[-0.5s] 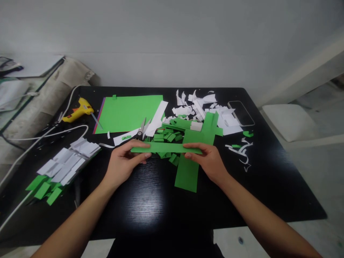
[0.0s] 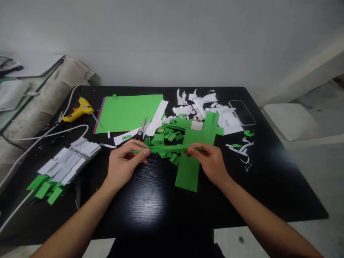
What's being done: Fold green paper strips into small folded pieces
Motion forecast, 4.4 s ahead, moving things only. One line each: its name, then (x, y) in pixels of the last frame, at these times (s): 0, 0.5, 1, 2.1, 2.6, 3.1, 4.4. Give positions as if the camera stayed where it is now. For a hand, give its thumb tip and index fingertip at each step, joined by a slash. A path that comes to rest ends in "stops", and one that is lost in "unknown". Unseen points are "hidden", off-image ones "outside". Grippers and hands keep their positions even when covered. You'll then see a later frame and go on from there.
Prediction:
long green paper strip: (167, 149) (169, 163) (163, 175) (158, 178) (160, 178) (158, 177) (162, 187)
left hand: (149, 150)/(148, 157) (156, 167)/(159, 153) (172, 181)/(170, 177) (174, 174)/(166, 175) (171, 175)/(167, 174) (171, 169)/(167, 177) (172, 171)/(173, 184)
right hand: (187, 149)/(187, 149) (186, 148)/(189, 145) (175, 161)/(178, 152) (171, 167)/(173, 156) (173, 168)/(170, 161) (173, 163)/(174, 156) (173, 164)/(174, 159)

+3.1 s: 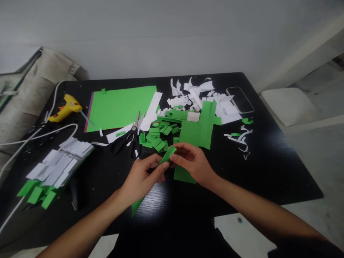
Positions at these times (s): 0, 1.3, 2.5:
long green paper strip: (155, 173) (160, 182) (178, 205)
left hand: (168, 164)/(165, 172) (169, 165)/(171, 178) (162, 169)/(166, 163)
right hand: (169, 158)/(171, 150) (170, 159)/(171, 153) (168, 172)/(169, 172)

